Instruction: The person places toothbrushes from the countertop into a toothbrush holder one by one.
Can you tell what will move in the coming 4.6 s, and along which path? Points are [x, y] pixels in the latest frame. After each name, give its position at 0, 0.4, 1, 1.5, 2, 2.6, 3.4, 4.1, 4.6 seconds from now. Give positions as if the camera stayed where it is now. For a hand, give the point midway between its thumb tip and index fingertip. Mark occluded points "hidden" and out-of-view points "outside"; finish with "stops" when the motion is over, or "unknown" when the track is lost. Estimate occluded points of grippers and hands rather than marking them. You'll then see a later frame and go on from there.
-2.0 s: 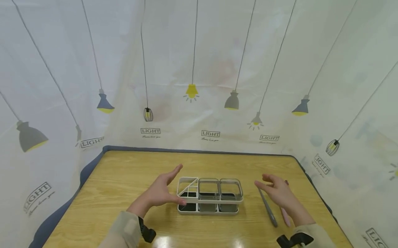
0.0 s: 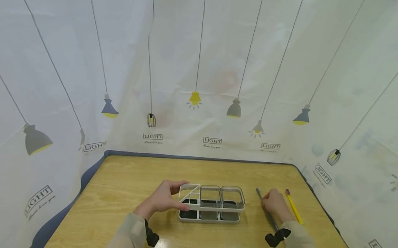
gray toothbrush: [267, 211] [271, 212] [266, 200] [260, 185] [252, 177] [238, 174] [217, 172] [199, 172] [195, 173]
right hand: [260, 198] [262, 195] [260, 183] [256, 170] [250, 163] [236, 160] [216, 160] [200, 162] [195, 163]

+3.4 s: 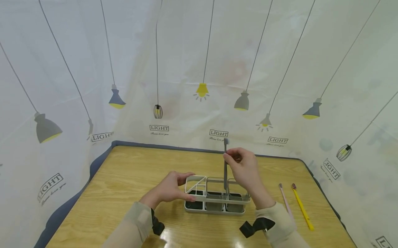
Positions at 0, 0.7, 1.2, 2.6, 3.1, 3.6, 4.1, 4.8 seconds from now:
gray toothbrush: [226, 165] [209, 166] [203, 166] [198, 184] stops
right hand: [223, 153] [207, 155] [202, 156] [197, 176] [198, 178] [200, 176] [217, 165] [240, 160]

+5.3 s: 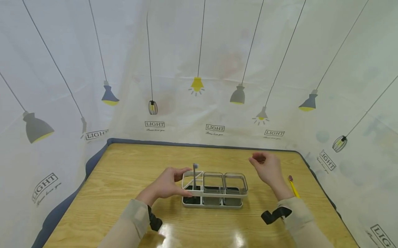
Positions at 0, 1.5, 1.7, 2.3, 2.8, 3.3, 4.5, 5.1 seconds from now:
pink toothbrush: [282, 197] [282, 197] [282, 197] [284, 197] [285, 198] [285, 195] [277, 180] [268, 173]
right hand: [249, 155] [277, 179] [277, 181] [277, 183] [278, 183] [276, 177] [270, 159] [262, 152]

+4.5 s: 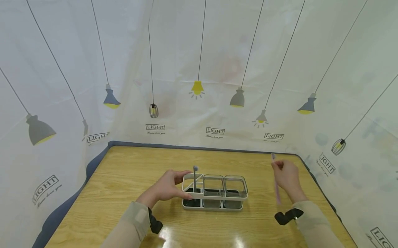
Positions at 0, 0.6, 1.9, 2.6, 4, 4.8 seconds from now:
pink toothbrush: [276, 180] [268, 173] [247, 161] [233, 161] [207, 163] [203, 167]
right hand: [270, 162] [262, 155] [243, 145] [231, 146] [207, 149] [203, 154]

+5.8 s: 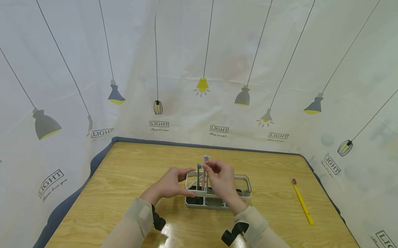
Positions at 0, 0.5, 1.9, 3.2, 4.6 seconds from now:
right hand: [203, 163] [204, 169] [212, 170] [285, 169] [294, 186]

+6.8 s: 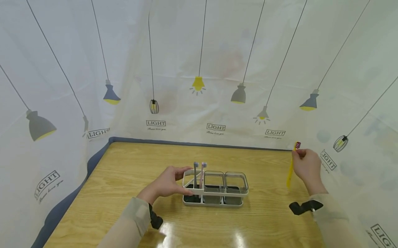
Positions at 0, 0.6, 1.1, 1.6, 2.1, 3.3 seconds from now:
yellow toothbrush: [292, 166] [281, 152] [268, 145] [252, 142] [235, 144] [210, 156]
right hand: [291, 150] [280, 138] [267, 133] [251, 131] [234, 134] [210, 146]

